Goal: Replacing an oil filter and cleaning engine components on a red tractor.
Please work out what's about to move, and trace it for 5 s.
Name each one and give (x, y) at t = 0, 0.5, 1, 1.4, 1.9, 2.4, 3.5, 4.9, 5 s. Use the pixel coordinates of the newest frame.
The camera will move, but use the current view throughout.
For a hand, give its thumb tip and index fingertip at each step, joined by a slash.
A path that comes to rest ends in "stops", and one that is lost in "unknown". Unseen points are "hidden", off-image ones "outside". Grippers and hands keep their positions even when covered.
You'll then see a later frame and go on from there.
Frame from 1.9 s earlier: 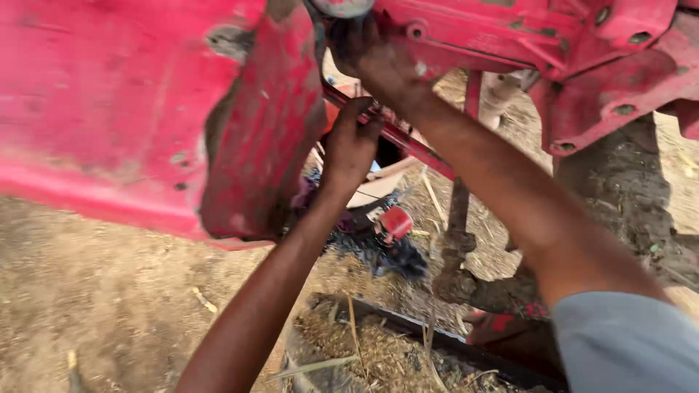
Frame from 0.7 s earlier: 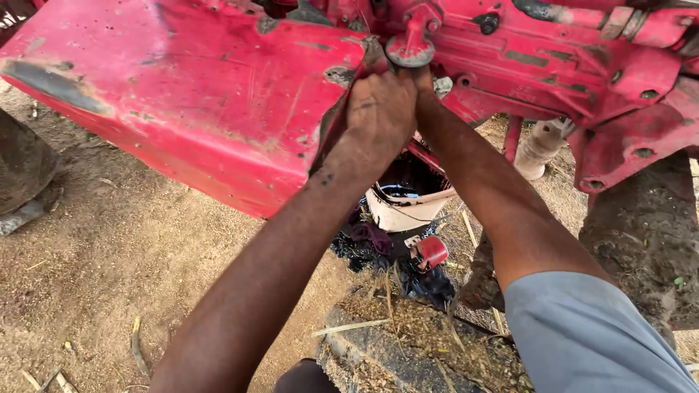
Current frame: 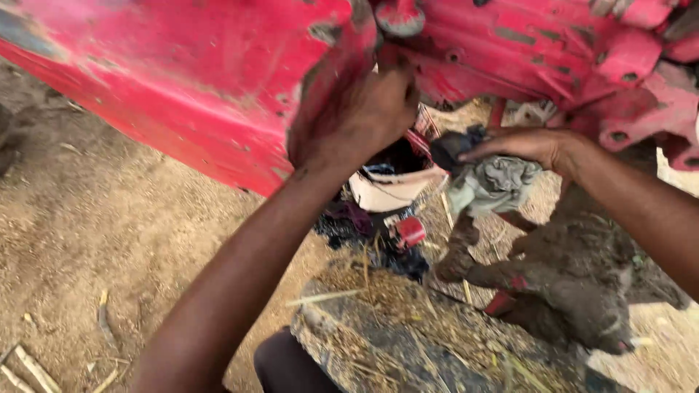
pale grey-green rag: (494, 183) (460, 193) (475, 157) (424, 128) (439, 130) (513, 83) (431, 61) (412, 56) (412, 55)
dark oily rag: (453, 147) (419, 153) (397, 168) (400, 154) (413, 170) (412, 165) (418, 144) (405, 166) (403, 164)
left hand: (405, 96)/(401, 90) (401, 142)/(408, 123) (390, 150)/(386, 148) (419, 135)/(409, 112) (389, 122)/(395, 120) (389, 133)/(397, 137) (390, 138)/(392, 135) (387, 142)/(388, 136) (386, 142)/(386, 138)
right hand: (464, 160)/(462, 155) (436, 171)/(426, 157) (460, 128)/(458, 134) (437, 124)/(434, 95) (457, 122)/(455, 115) (561, 64)/(558, 49) (442, 95)/(423, 71) (431, 95)/(406, 71) (432, 96)/(411, 74)

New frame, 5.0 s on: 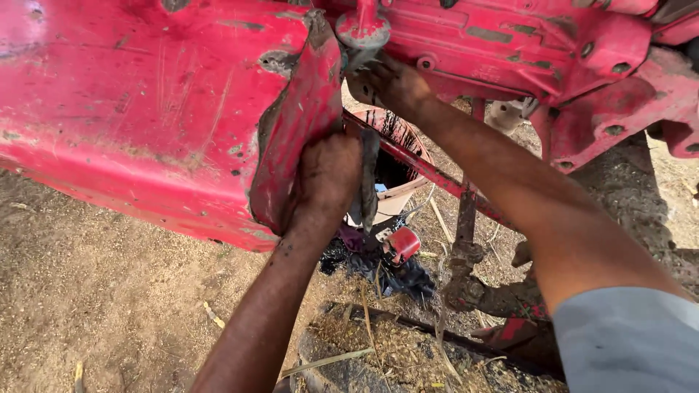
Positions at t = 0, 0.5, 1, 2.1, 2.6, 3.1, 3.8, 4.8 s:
pale grey-green rag: (363, 59) (356, 63) (369, 71) (360, 66) (395, 95) (423, 113) (394, 106) (398, 132)
dark oily rag: (368, 175) (367, 179) (373, 179) (373, 187) (373, 188) (370, 184) (379, 185) (375, 194)
left hand: (347, 155)/(347, 151) (349, 158)/(350, 155) (353, 158)/(354, 161) (354, 159)/(354, 160) (352, 164)/(353, 164) (355, 157)/(354, 156) stops
right hand: (389, 98)/(365, 79) (368, 97)/(347, 78) (383, 113)/(362, 87) (363, 101)/(357, 85) (410, 124)/(394, 104) (442, 142)/(431, 128) (412, 124)/(404, 114) (394, 162)/(385, 134)

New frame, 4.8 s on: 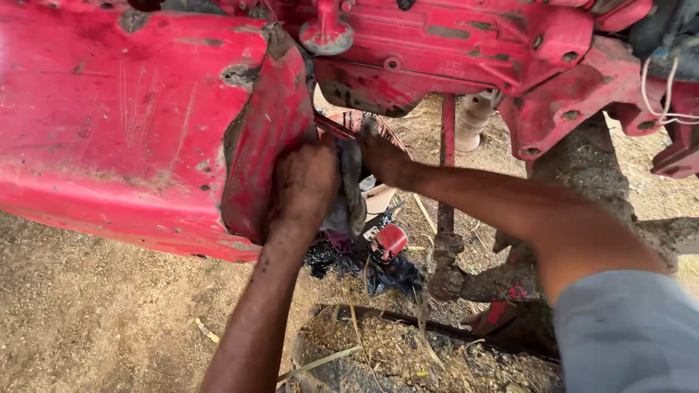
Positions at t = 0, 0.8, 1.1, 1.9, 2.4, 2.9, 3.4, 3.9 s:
pale grey-green rag: (369, 127) (401, 168) (391, 151) (365, 140) (349, 146) (345, 159) (341, 142) (365, 128)
dark oily rag: (349, 191) (337, 188) (352, 210) (365, 239) (372, 246) (374, 240) (363, 244) (363, 246)
left hand: (326, 156)/(324, 151) (317, 152)/(316, 149) (335, 183)/(328, 184) (365, 220)/(362, 219) (363, 224)/(358, 224) (364, 220)/(358, 223) (359, 222)/(354, 225) (353, 222)/(351, 228)
right hand: (369, 157)/(358, 130) (404, 166)/(393, 168) (395, 163)/(391, 144) (355, 126)/(358, 120) (338, 111)/(339, 106) (371, 160)/(363, 155) (366, 154)/(349, 132) (362, 110)/(369, 98)

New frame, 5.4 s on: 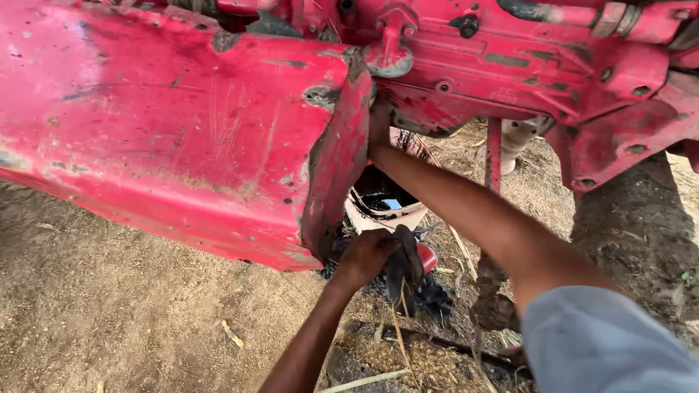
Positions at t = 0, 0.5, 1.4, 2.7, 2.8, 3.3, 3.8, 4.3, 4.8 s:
pale grey-green rag: hidden (359, 91) (340, 85) (343, 98) (336, 90) (336, 105) (362, 91) stops
dark oily rag: (403, 267) (403, 274) (396, 271) (395, 274) (395, 276) (395, 276) (397, 277) (395, 275) (384, 265)
left hand: (396, 244)/(393, 244) (393, 249)/(387, 253) (387, 248)/(382, 255) (383, 246)/(376, 250) (382, 248)/(377, 247) (382, 253)/(384, 248) (385, 253)/(378, 257) (386, 252)/(383, 256) (382, 249)/(385, 251)
right hand: (364, 87)/(372, 80) (351, 81)/(357, 63) (335, 86)/(330, 78) (346, 90)/(352, 87) (345, 81)/(346, 82) (328, 124)/(327, 115) (358, 94)/(361, 88) (358, 104)/(354, 88) (380, 122)/(364, 97)

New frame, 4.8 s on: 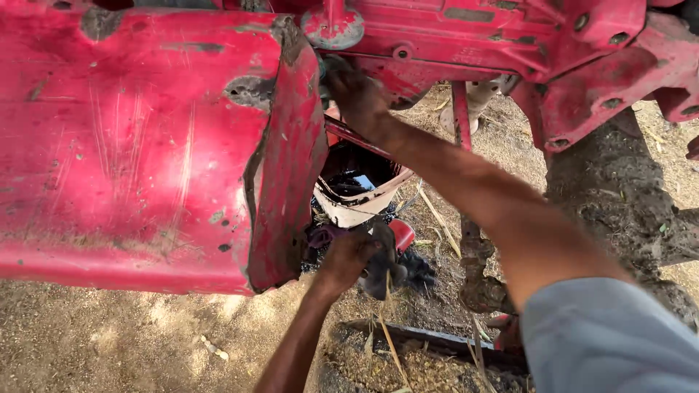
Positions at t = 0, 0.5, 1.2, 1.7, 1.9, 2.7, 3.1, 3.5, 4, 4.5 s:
pale grey-green rag: (328, 74) (372, 110) (391, 130) (405, 146) (346, 132) (420, 143) (421, 132) (331, 93) (319, 109) (307, 123)
dark oily rag: (380, 262) (376, 268) (390, 254) (377, 247) (386, 247) (380, 249) (378, 244) (361, 225) (333, 214) (353, 216)
left hand: (376, 246)/(379, 247) (378, 249)/(379, 244) (379, 238)/(380, 232) (374, 227)/(371, 227) (376, 227)/(378, 220) (370, 226)/(368, 222) (368, 229)/(363, 231) (358, 215)/(357, 214) (331, 200)/(335, 203) (343, 221)/(347, 226)
right hand: (355, 102)/(332, 75) (388, 116)/(377, 110) (337, 117)/(333, 111) (428, 168)/(416, 158) (351, 126)/(343, 120) (424, 158)/(425, 147) (444, 121)/(418, 114) (338, 112)/(330, 92) (297, 65)/(277, 62) (305, 108)/(295, 105)

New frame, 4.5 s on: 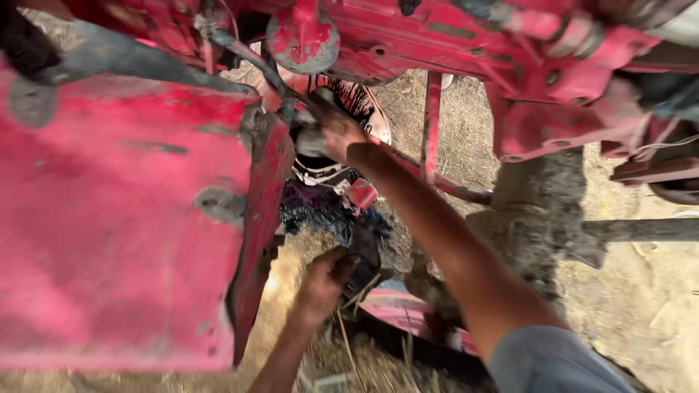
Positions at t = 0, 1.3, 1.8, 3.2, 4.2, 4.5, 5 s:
pale grey-green rag: (312, 131) (365, 168) (360, 128) (347, 197) (344, 84) (318, 119) (343, 145)
dark oily rag: (364, 257) (346, 224) (337, 205) stops
soiled olive-grey rag scrap: hidden hidden hidden (427, 180) (371, 193) stops
left hand: (352, 259)/(354, 260) (352, 220)/(345, 207) (320, 131)/(328, 102) (302, 173)/(307, 165) (306, 60)/(302, 64) (245, 32)/(249, 42) (237, 25)/(239, 24)
right hand: (313, 115)/(299, 105) (389, 160)/(375, 158) (395, 110)/(393, 107) (439, 157)/(428, 152) (358, 82)/(358, 74) (324, 125)/(314, 109) (340, 127)/(340, 128)

